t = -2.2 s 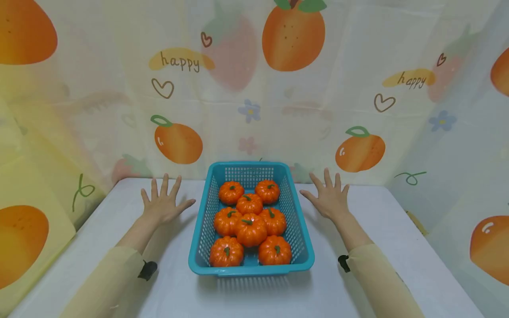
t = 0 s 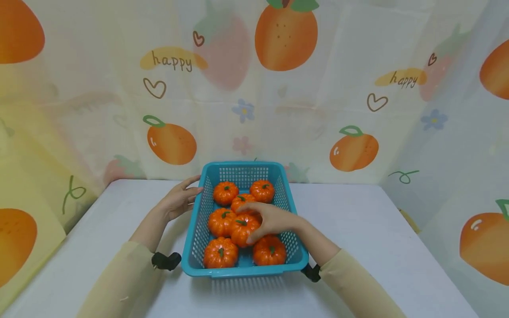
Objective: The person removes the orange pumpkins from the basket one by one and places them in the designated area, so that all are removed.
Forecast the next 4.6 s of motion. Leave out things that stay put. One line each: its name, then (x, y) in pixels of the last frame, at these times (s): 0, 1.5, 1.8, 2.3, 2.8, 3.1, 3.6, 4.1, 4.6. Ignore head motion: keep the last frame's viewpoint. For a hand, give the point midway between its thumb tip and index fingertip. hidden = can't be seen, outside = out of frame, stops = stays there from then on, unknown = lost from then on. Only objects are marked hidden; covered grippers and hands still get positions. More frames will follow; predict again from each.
small orange pumpkin: (246, 230) (263, 196) (281, 181) (304, 175) (309, 180) (309, 182) (311, 187) (310, 192) (310, 192)
right hand: (237, 226) (257, 194) (275, 178) (301, 171) (306, 176) (307, 178) (308, 183) (308, 187) (308, 188)

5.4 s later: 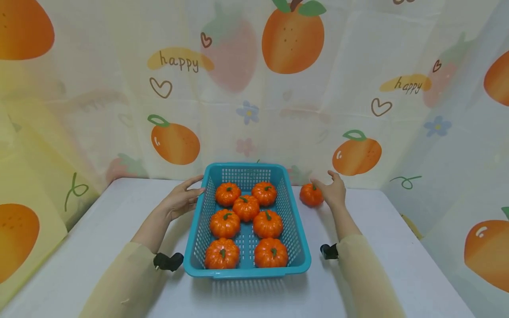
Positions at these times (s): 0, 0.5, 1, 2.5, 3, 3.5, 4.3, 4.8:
small orange pumpkin: (228, 194) (228, 194) (228, 194) (228, 194) (227, 194) (226, 194) (228, 184) (235, 162)
right hand: (317, 175) (308, 150) (275, 138) (219, 177) (219, 186) (221, 190) (222, 181) (228, 158)

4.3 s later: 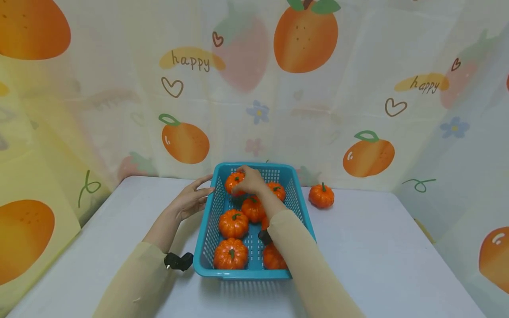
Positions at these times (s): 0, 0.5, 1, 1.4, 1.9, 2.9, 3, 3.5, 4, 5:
small orange pumpkin: (236, 184) (244, 162) (273, 151) (302, 155) (332, 166) (353, 190) (352, 191) (350, 196) stops
right hand: (231, 180) (237, 158) (267, 147) (296, 151) (327, 161) (349, 186) (348, 187) (348, 192) (347, 193) (360, 170)

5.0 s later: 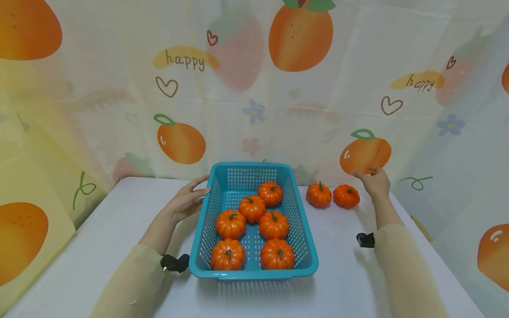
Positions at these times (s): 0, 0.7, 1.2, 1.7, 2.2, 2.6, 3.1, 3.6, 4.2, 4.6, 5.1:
right hand: (356, 168) (328, 139) (292, 136) (265, 148) (259, 170) (259, 175) (260, 184) (263, 187) (262, 186) (261, 185) (260, 178)

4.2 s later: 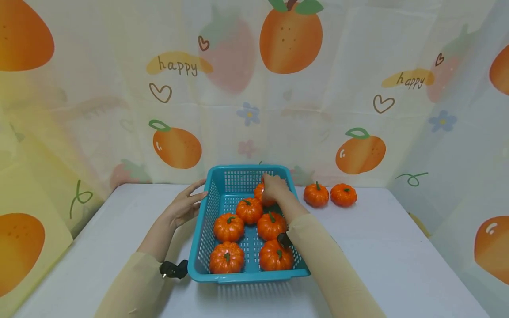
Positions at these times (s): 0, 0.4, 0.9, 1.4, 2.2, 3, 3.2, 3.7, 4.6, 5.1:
small orange pumpkin: (266, 194) (265, 191) (265, 185) (264, 170) (291, 158) (316, 191) (318, 198) (321, 212) (323, 221) (322, 219)
right hand: (259, 187) (257, 187) (256, 180) (257, 166) (290, 154) (314, 187) (316, 194) (318, 206) (319, 214) (318, 212)

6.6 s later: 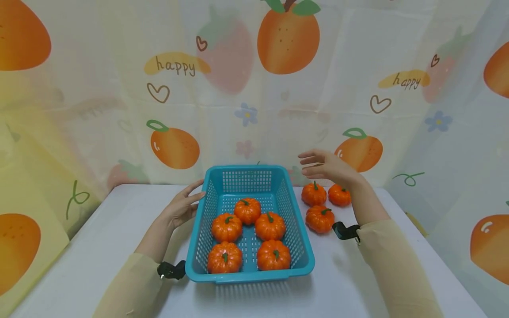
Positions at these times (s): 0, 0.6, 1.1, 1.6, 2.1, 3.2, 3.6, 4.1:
right hand: (294, 164) (250, 162) (235, 177) (240, 188) (240, 196) (241, 206) (241, 206) (242, 198)

